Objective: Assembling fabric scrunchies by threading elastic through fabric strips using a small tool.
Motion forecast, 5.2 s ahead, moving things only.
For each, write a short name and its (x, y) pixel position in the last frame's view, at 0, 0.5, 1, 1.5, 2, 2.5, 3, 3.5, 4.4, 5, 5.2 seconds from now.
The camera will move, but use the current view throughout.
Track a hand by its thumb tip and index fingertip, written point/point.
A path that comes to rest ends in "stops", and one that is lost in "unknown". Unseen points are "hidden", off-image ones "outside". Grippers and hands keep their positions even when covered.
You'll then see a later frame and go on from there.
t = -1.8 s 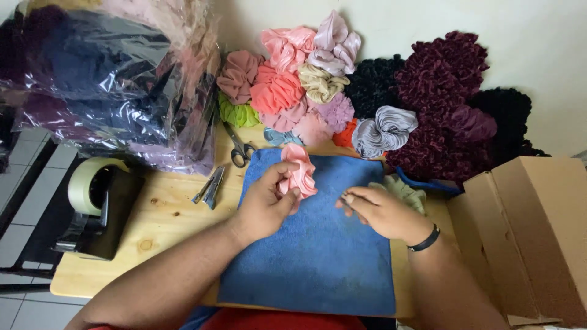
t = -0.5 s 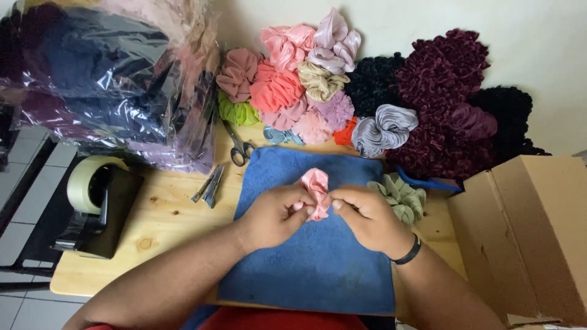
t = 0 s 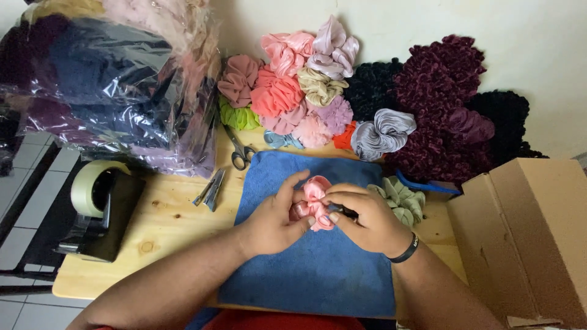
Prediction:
small black thread snips: (343, 210) (351, 195) (351, 205) (353, 200) (344, 209) (357, 196) (355, 198) (357, 196) (355, 210) (349, 202) (347, 202)
left hand: (313, 221)/(309, 175) (320, 227)/(328, 215) (322, 231)/(330, 210) (315, 230)/(328, 195) (317, 230)/(321, 175) (314, 230)/(328, 197) (316, 235)/(332, 206) (313, 236)/(331, 199) (314, 228)/(330, 191) (312, 223)/(312, 172) (311, 220)/(309, 172)
right hand: (331, 210)/(322, 200) (341, 191)/(330, 185) (338, 201)/(326, 203) (340, 197)/(328, 198) (335, 206)/(325, 202) (347, 203)/(336, 197) (340, 198)/(333, 194) (343, 197)/(334, 196) (334, 206)/(322, 198) (334, 200)/(325, 195) (333, 200)/(324, 196)

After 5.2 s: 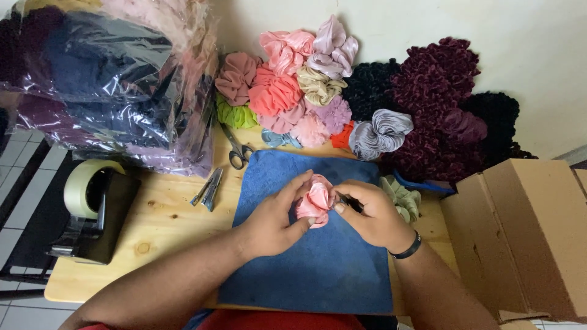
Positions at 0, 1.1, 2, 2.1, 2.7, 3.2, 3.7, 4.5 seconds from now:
left hand: (312, 220)/(310, 172) (313, 225)/(322, 198) (316, 234)/(333, 203) (317, 236)/(335, 203) (316, 237)/(332, 202) (313, 242)/(322, 201) (316, 244)/(333, 207) (314, 242)/(331, 203)
right hand: (334, 200)/(325, 196) (348, 204)/(334, 207) (345, 195)/(337, 197) (336, 201)/(332, 195) (346, 205)/(339, 200) (332, 207)/(323, 208) (339, 200)/(332, 195) (339, 196)/(332, 187)

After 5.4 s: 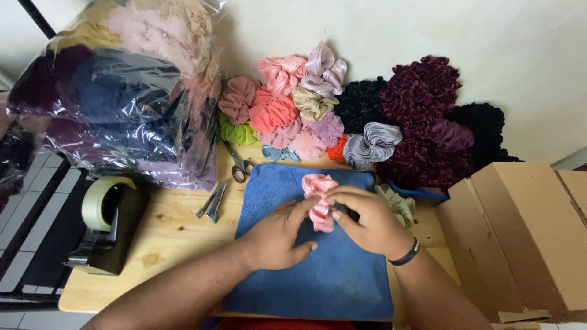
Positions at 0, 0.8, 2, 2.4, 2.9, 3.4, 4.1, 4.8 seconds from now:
pink satin scrunchie: (319, 202) (317, 200) (328, 215) (319, 219) (297, 187) (297, 196) (299, 193) (302, 195)
small black thread snips: (347, 212) (344, 220) (352, 200) (335, 222) (344, 207) (330, 195) stops
left hand: (312, 245)/(321, 198) (312, 246)/(320, 194) (313, 245)/(327, 211) (321, 243)/(316, 189) (286, 186)/(301, 183) (298, 212)/(297, 170) (298, 215)/(303, 210) (301, 226)/(310, 208)
right hand: (333, 209)/(326, 201) (330, 220)/(321, 211) (336, 205)/(335, 196) (323, 220)/(323, 221) (334, 208)/(323, 197) (319, 188)/(309, 181) (320, 194)/(315, 197) (317, 197)/(313, 200)

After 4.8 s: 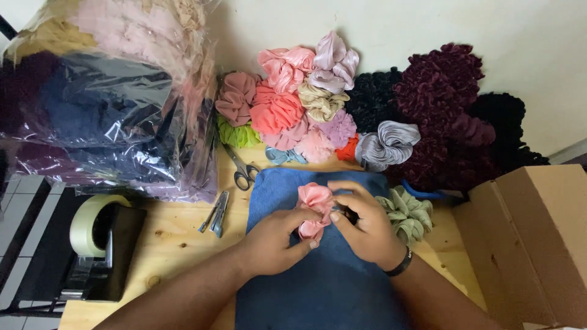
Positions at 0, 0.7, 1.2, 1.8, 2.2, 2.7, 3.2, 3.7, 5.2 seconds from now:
pink satin scrunchie: (315, 208) (313, 210) (314, 212) (312, 219) (317, 223) (312, 223) (320, 230) (317, 230) (310, 220)
small black thread snips: (346, 212) (349, 217) (353, 214) (341, 225) (348, 219) (341, 227) (341, 212) (347, 219) (359, 201)
left hand: (315, 242)/(324, 221) (314, 245)/(325, 224) (314, 246)/(322, 215) (313, 249)/(310, 190) (315, 262)/(325, 243) (314, 256)/(325, 213) (313, 263)/(317, 259) (313, 263)/(321, 256) (319, 253)/(321, 251)
right hand: (332, 211)/(327, 212) (333, 211)/(343, 227) (338, 212)/(330, 217) (325, 230)/(322, 218) (332, 214)/(335, 228) (326, 233)/(326, 234) (321, 216)/(325, 213) (331, 220)/(326, 227) (352, 206)/(339, 191)

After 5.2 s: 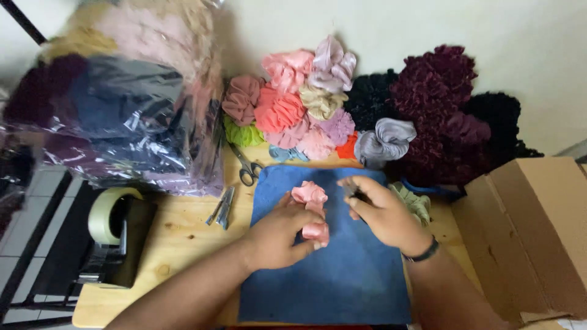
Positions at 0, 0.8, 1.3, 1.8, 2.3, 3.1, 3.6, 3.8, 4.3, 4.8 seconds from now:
pink satin scrunchie: (311, 211) (293, 292) (333, 303) (334, 282) (318, 268) (323, 278) (332, 290) (338, 293) (340, 297) (342, 297)
small black thread snips: (358, 193) (380, 274) (368, 290) (365, 310) (341, 287) (365, 276) (400, 269) (387, 268) (382, 279) (399, 284)
left hand: (319, 242)/(321, 240) (285, 285)/(282, 274) outside (333, 321)/(335, 316) (314, 290)/(322, 275) (316, 298)/(318, 295) (322, 310)/(324, 310) (322, 312)/(324, 314) (314, 301)/(312, 300) (317, 304)/(328, 287)
right hand: (351, 199)/(339, 185) (379, 279)/(376, 274) (356, 300)/(351, 282) (383, 320)/(351, 318) (349, 288)/(322, 286) (351, 271)/(337, 258) (414, 249)/(393, 243) (387, 274)/(367, 256) (382, 287)/(363, 270) (398, 297)/(374, 267)

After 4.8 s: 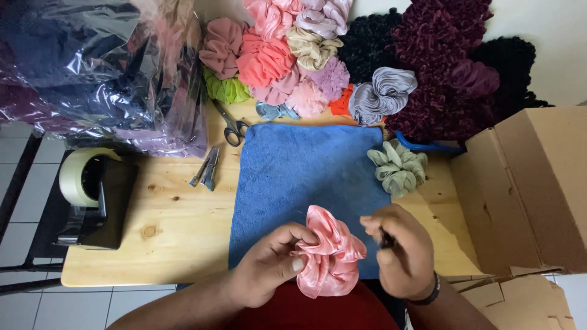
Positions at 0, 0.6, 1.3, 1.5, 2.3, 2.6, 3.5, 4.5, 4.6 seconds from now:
pink satin scrunchie: (328, 254) (319, 237) (301, 232) (288, 232) (272, 234) (277, 235) stops
small black thread snips: (386, 240) (421, 219) (355, 227) (353, 224) (378, 211) (379, 206) (351, 239) stops
left hand: (303, 261)/(315, 244) (315, 261)/(325, 254) (299, 252)/(301, 224) (286, 253)/(292, 228) (272, 252)/(281, 249) (276, 253)/(284, 241) (269, 245)/(279, 236) (274, 253)/(274, 228) (276, 252)/(277, 230)
right hand: (384, 252)/(363, 224) (401, 234)/(390, 217) (337, 230)/(328, 214) (340, 224)/(332, 212) (369, 220)/(354, 203) (371, 219)/(354, 201) (340, 241)/(328, 232) stops

